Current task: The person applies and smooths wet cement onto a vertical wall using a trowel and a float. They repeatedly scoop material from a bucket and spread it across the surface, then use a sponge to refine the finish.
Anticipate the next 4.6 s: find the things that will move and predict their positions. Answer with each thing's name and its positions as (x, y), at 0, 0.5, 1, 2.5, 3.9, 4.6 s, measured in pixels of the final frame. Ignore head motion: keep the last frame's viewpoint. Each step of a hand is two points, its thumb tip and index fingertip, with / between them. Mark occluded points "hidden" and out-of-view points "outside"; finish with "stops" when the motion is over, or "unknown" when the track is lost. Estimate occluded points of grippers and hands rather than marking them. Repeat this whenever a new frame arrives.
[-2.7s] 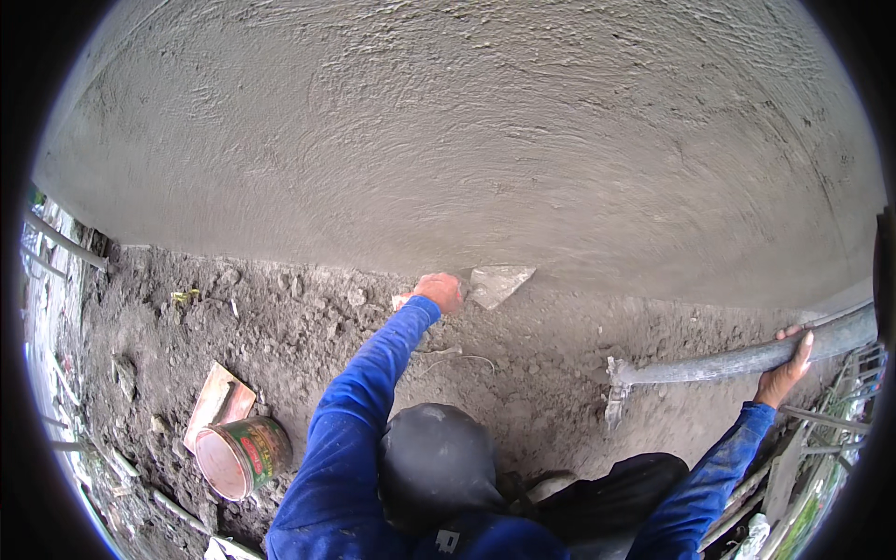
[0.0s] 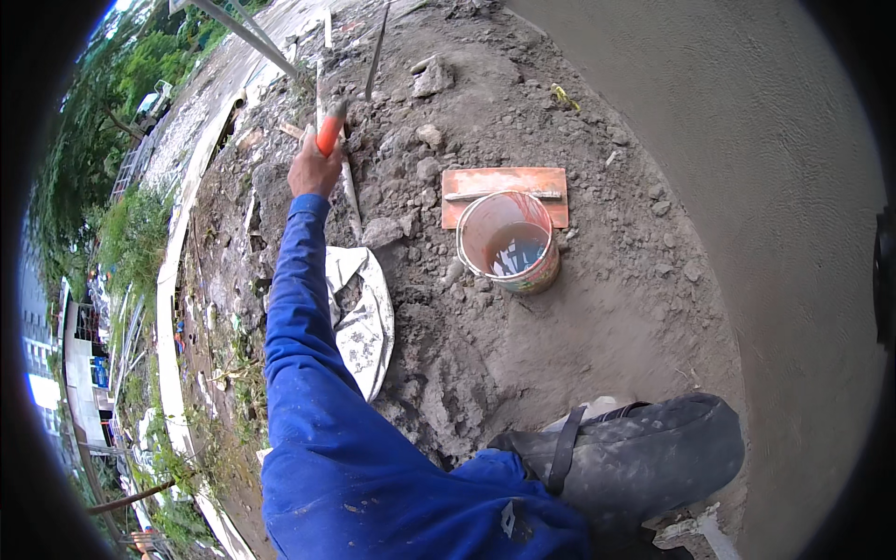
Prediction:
pointed steel trowel with orange handle: (363, 87) (455, 115) (697, 250) hidden hidden hidden
green-labelled plastic bucket: (508, 242) (508, 242) (508, 242) (508, 242) (662, 288) (697, 334)
orange rectangular plastering float: (504, 196) (504, 196) (504, 196) (504, 196) (504, 196) (468, 201)
left hand: (332, 153)/(318, 152) (384, 170)/(376, 163) (612, 254)/(610, 236) (647, 331)/(644, 319) (596, 323)/(607, 320) (458, 199)/(455, 190)

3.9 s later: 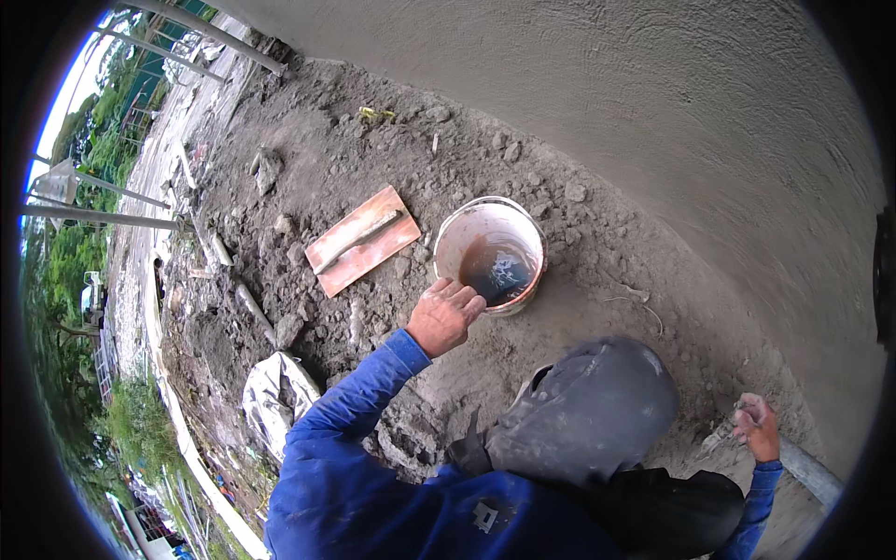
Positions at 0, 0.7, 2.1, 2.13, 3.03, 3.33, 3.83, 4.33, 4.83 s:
green-labelled plastic bucket: (490, 256) (513, 234) stops
orange rectangular plastering float: (361, 241) (350, 256) (765, 359) (761, 356) (766, 320) (781, 329) (806, 367) (803, 376) hidden
blue sponge: hidden hidden hidden hidden hidden hidden (852, 315) (866, 278) (692, 261)
left hand: (466, 316)/(474, 309) (336, 262)/(331, 256) (507, 275)/(504, 257) (506, 277)/(504, 259) (514, 223)/(505, 210) (525, 213)/(519, 206) (851, 345)/(851, 329) unknown
right hand: (740, 414)/(745, 398) (735, 402)/(743, 388) (756, 376)/(755, 371) (745, 369)/(745, 363) (751, 336)/(751, 328) (769, 345)/(767, 339) (797, 379)/(790, 376) (798, 386)/(792, 382) unknown

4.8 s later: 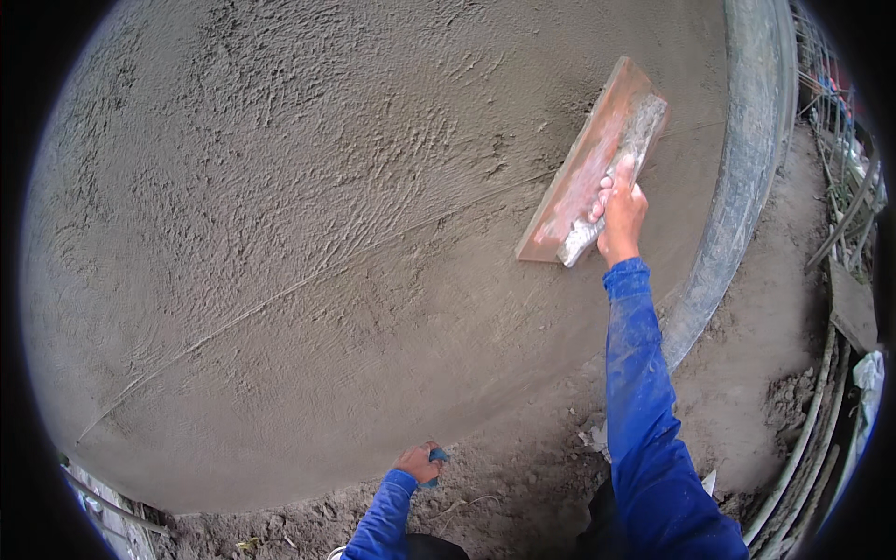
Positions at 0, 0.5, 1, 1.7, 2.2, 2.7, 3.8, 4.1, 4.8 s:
orange rectangular plastering float: (595, 165) (576, 189) (596, 177) (542, 226) (574, 169) (560, 138) (454, 259) (538, 265) (451, 249)
blue sponge: (435, 463) (422, 464) (407, 468) (418, 461) (406, 463) (410, 461) (422, 457) (408, 452) (389, 462)
left hand: (442, 465)/(437, 448) (425, 464)/(421, 451) (412, 465)/(407, 452) (421, 459)/(417, 447) (407, 459)/(402, 449) (410, 458)/(404, 449) (423, 456)/(418, 442) (411, 447)/(404, 434) (390, 455)/(384, 443)
right hand: (626, 159)/(603, 182) (598, 190)/(579, 209) (621, 178)/(600, 195) (565, 244)/(559, 245) (598, 167)/(581, 192) (575, 138)/(567, 160) (465, 290)/(476, 284) (545, 276)/(539, 282) (460, 270)/(469, 273)

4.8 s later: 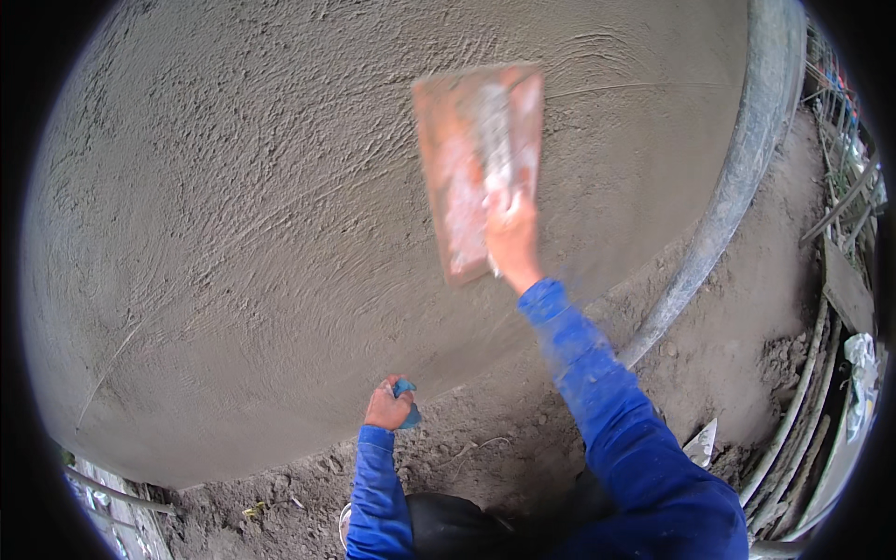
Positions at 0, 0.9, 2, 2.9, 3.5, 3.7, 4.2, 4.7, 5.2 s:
orange rectangular plastering float: (482, 168) (573, 305) (510, 171) (520, 212) (436, 163) (413, 290) (386, 304) (361, 289) (545, 283)
blue sponge: (406, 402) (420, 279) (387, 441) (385, 449) (393, 441) (408, 437) (404, 439) (405, 439) (412, 445)
left hand: (407, 394)/(400, 382) (408, 266)/(392, 252) (381, 429)/(374, 422) (380, 437)/(374, 431) (386, 430)/(380, 422) (398, 426)/(393, 417) (396, 427)/(392, 419) (398, 426)/(393, 418) (407, 433)/(416, 431)
right hand: (492, 187)/(498, 193) (582, 315)/(585, 310) (510, 198)/(511, 206) (508, 229)/(511, 237) (435, 194)/(446, 213) (424, 318)/(439, 306) (407, 332)/(415, 310) (394, 328)/(397, 313) (569, 306)/(568, 285)

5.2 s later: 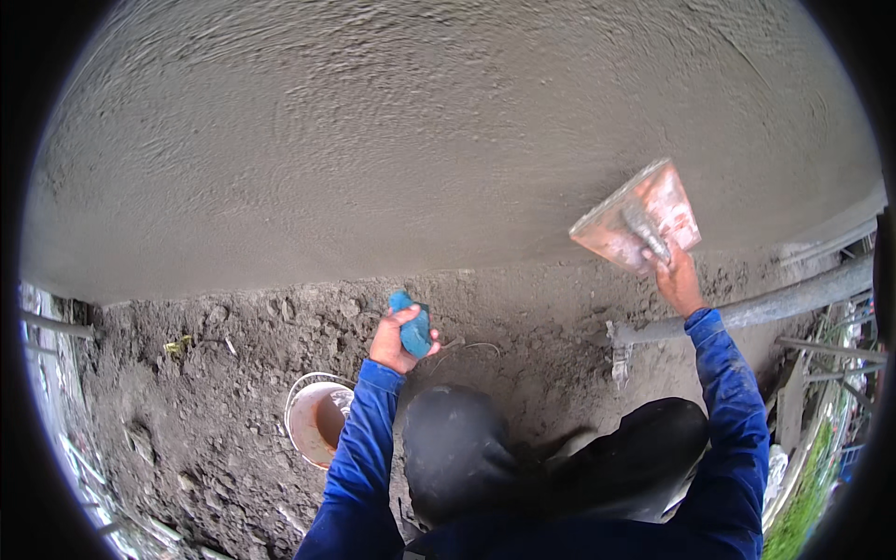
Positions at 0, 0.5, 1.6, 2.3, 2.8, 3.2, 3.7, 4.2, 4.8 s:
orange rectangular plastering float: (640, 221) (710, 214) (513, 214) (583, 246) (523, 253) (542, 223) (570, 252) (480, 248) (665, 218)
blue sponge: (412, 323) (570, 191) (452, 307) (444, 323) (449, 317) (410, 338) (414, 346) (434, 331) (441, 327)
left hand: (414, 307)/(421, 307) (574, 201)/(565, 173) (459, 301)/(445, 278) (452, 315)/(438, 297) (455, 309)/(444, 292) (417, 331)/(401, 313) (420, 341)/(407, 325) (440, 326)/(426, 307) (447, 320)/(433, 302)
right hand: (651, 257)/(658, 237) (689, 241)/(690, 238) (534, 241)/(531, 219) (592, 264)/(589, 248) (534, 273)/(530, 253) (554, 256)/(557, 229) (573, 274)/(577, 254) (491, 272)/(495, 248) (675, 235)/(670, 220)

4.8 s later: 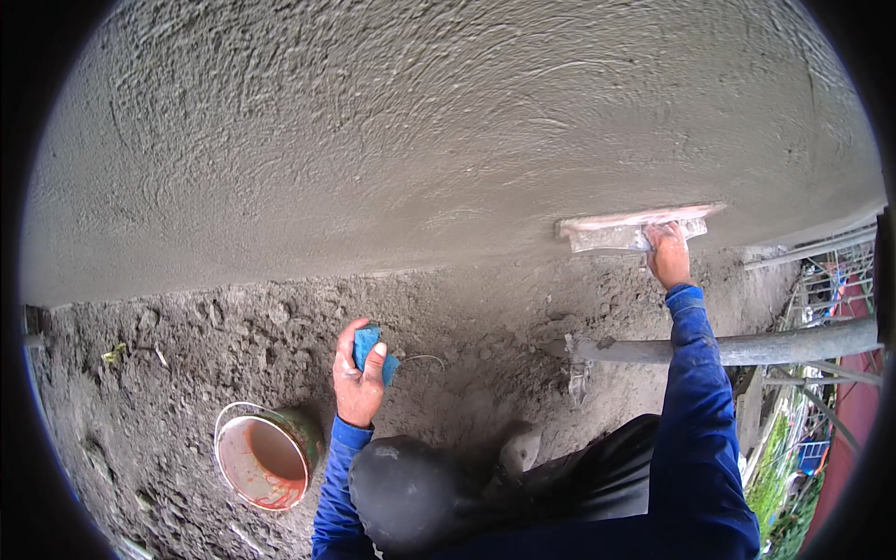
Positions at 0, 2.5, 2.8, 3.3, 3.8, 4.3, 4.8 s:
orange rectangular plastering float: (638, 227) (556, 200) (464, 140) (737, 195) (448, 172) (622, 158) (618, 251)
blue sponge: (374, 354) (250, 408) (288, 378) (261, 399) (299, 378) (274, 390) (215, 426)
left hand: (380, 347)/(363, 324) (265, 401)/(240, 362) (302, 377)/(269, 331) (274, 395)/(247, 361) (311, 376)/(274, 334) (288, 384)/(257, 346) (229, 416)/(197, 381)
right hand: (647, 246)/(643, 229) (557, 237)/(559, 211) (474, 210)/(483, 188) (737, 194)/(723, 190) (421, 216)/(416, 207) (576, 191)/(580, 180) (595, 259)/(594, 253)

